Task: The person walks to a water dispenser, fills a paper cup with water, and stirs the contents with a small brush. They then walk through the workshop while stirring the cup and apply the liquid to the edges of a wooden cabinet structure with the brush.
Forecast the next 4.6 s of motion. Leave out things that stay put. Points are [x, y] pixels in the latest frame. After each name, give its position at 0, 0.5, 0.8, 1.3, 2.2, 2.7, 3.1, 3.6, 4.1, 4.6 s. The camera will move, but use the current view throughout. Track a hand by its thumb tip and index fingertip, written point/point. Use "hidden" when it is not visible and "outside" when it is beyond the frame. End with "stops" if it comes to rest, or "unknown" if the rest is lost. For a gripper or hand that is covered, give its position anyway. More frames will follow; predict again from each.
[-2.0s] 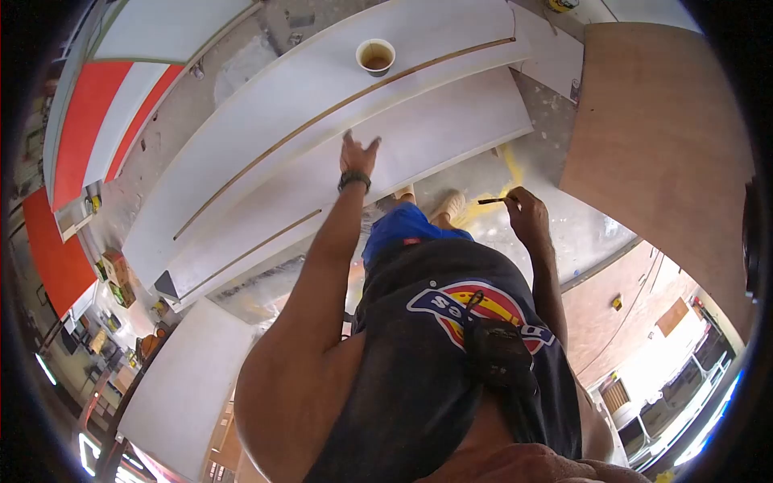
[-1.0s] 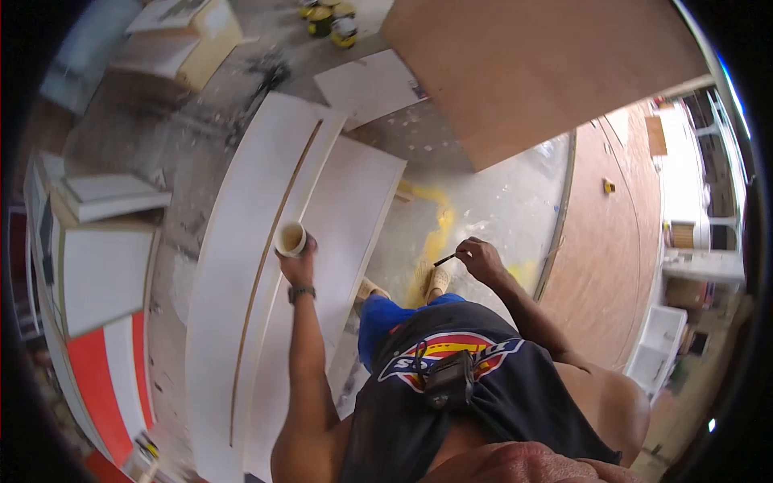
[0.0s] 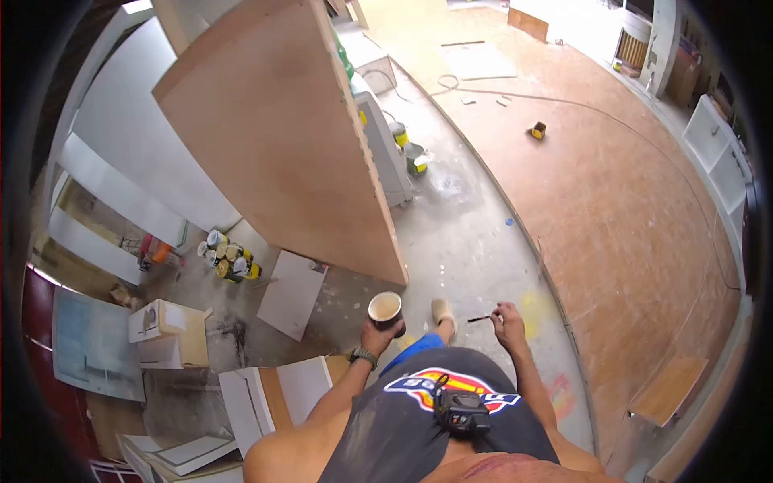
dark paper cup with white inside: [385, 310] [444, 185] [454, 160] [429, 152] [404, 124] [389, 131] [384, 131] stops
small thin black brush: [481, 318] [523, 203] [530, 160] [480, 85] [423, 86] [402, 98] [399, 101] stops
left hand: [401, 321]/[384, 307] [457, 185]/[436, 178] [467, 156]/[446, 153] [445, 138]/[426, 146] [413, 112]/[401, 123] [395, 118]/[390, 131] [389, 119]/[385, 132] stops
right hand: [493, 313]/[496, 311] [536, 200]/[537, 200] [541, 155]/[542, 154] [485, 80]/[484, 80] [420, 82]/[419, 83] [398, 97]/[396, 97] [395, 100]/[393, 101] stops

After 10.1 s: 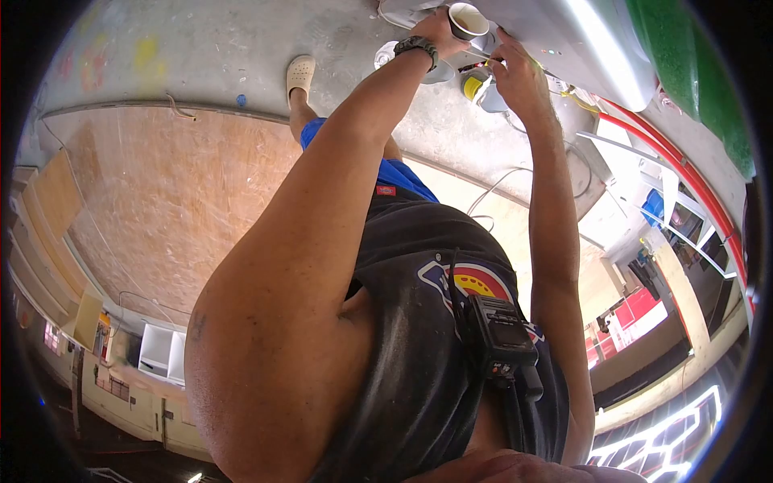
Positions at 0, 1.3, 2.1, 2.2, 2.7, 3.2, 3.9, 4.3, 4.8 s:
dark paper cup with white inside: [466, 21] [466, 19] [467, 20] [467, 20] [466, 19] [466, 21] [435, 44] [375, 45] [352, 15]
small thin black brush: [475, 66] [474, 65] [475, 64] [475, 65] [474, 64] [461, 75] [500, 33] [503, 32] [497, 29]
left hand: [467, 44]/[447, 14] [466, 41]/[451, 13] [467, 42]/[451, 12] [466, 42]/[450, 13] [469, 34]/[453, 15] [469, 34]/[453, 9] [434, 64]/[424, 30] [379, 71]/[361, 29] [358, 42]/outside
right hand: [495, 60]/[497, 58] [494, 60]/[495, 58] [495, 61]/[496, 59] [494, 60]/[495, 59] [494, 60]/[495, 58] [493, 73]/[492, 64] [507, 44]/[502, 36] stops

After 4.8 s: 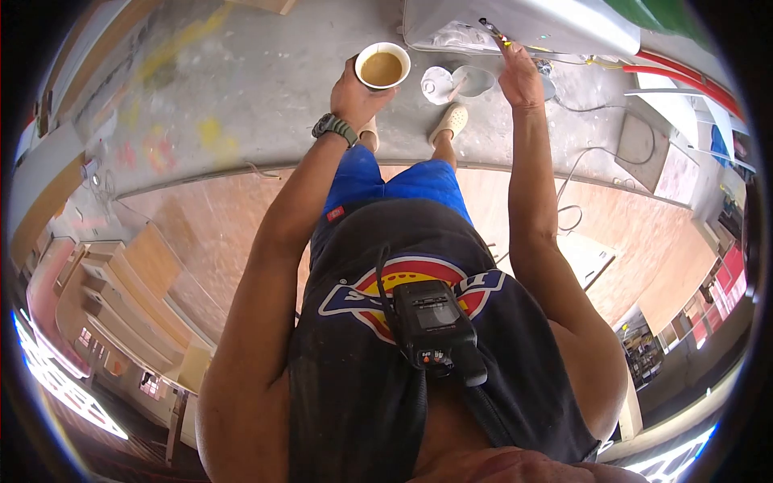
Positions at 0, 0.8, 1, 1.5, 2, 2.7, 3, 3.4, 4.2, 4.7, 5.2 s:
dark paper cup with white inside: [382, 68] [374, 76] [377, 71] [374, 75] [361, 80] [333, 86] [326, 84] [323, 76] [266, 147] [213, 196] [160, 231]
small thin black brush: [498, 34] [509, 32] [507, 69] [378, 65] [368, 89] hidden hidden hidden [253, 146] hidden hidden
left hand: [397, 88]/[365, 58] [392, 96]/[359, 66] [392, 93]/[360, 59] [382, 108]/[348, 56] [377, 112]/[337, 60] [355, 119]/[313, 68] [350, 115]/[306, 65] [347, 108]/[302, 57] [302, 157]/[237, 142] [242, 195]/[197, 193] [175, 226]/[148, 231]
right hand: [511, 45]/[506, 41] [516, 49]/[509, 43] [508, 77]/[502, 72] [401, 65]/[395, 55] [375, 85]/[375, 80] [337, 98]/[336, 89] [325, 88]/[322, 80] [319, 88]/[320, 83] [260, 138]/[254, 135] [199, 202]/[196, 195] [151, 245]/[151, 242]

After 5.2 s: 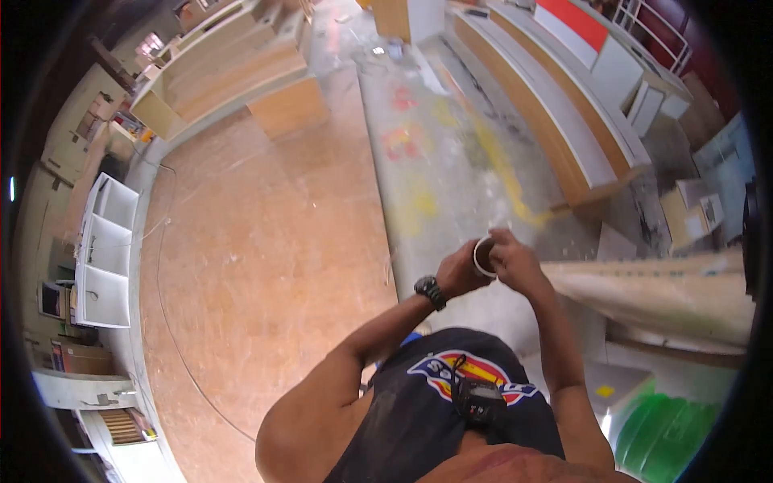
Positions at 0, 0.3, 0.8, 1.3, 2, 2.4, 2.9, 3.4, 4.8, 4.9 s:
dark paper cup with white inside: [486, 257] [465, 209] [451, 128] [442, 67] [407, 48] [407, 38] [416, 24] [412, 17] outside outside
small thin black brush: hidden hidden [462, 99] [444, 52] [409, 43] hidden hidden hidden outside outside
left hand: [491, 279]/[486, 241] [475, 229]/[465, 196] [462, 141]/[445, 121] [452, 79]/[435, 61] [416, 55]/[401, 44] [419, 43]/[403, 34] [430, 27]/[411, 21] [422, 19]/[408, 15] outside outside
right hand: [494, 259]/[493, 257] [473, 206]/[472, 203] [470, 92]/[472, 92] [452, 45]/[452, 45] [411, 40]/[410, 40] [411, 28]/[411, 30] [421, 16]/[421, 18] [415, 12]/[415, 14] outside outside

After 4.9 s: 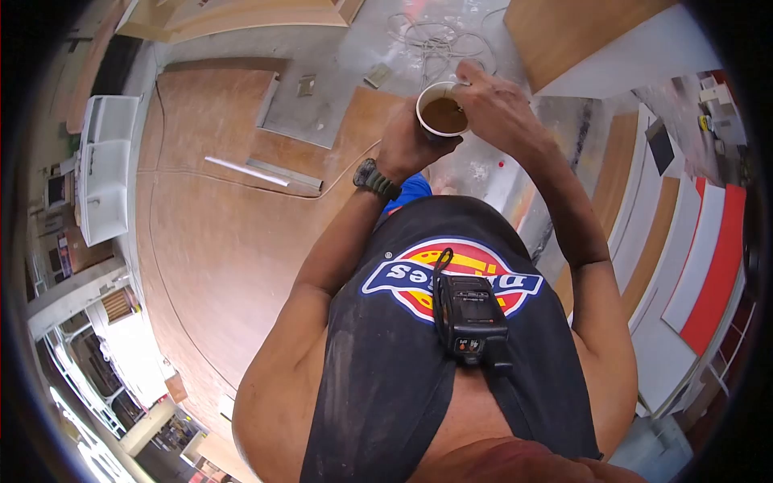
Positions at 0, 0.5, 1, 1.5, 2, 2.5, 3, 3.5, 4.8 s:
dark paper cup with white inside: [443, 111] outside outside outside outside hidden hidden hidden hidden
small thin black brush: [459, 109] outside outside outside outside hidden hidden hidden hidden
left hand: [458, 143]/[441, 99] [454, 11]/outside outside outside outside unknown
right hand: [469, 101]/[462, 97] outside outside outside outside unknown

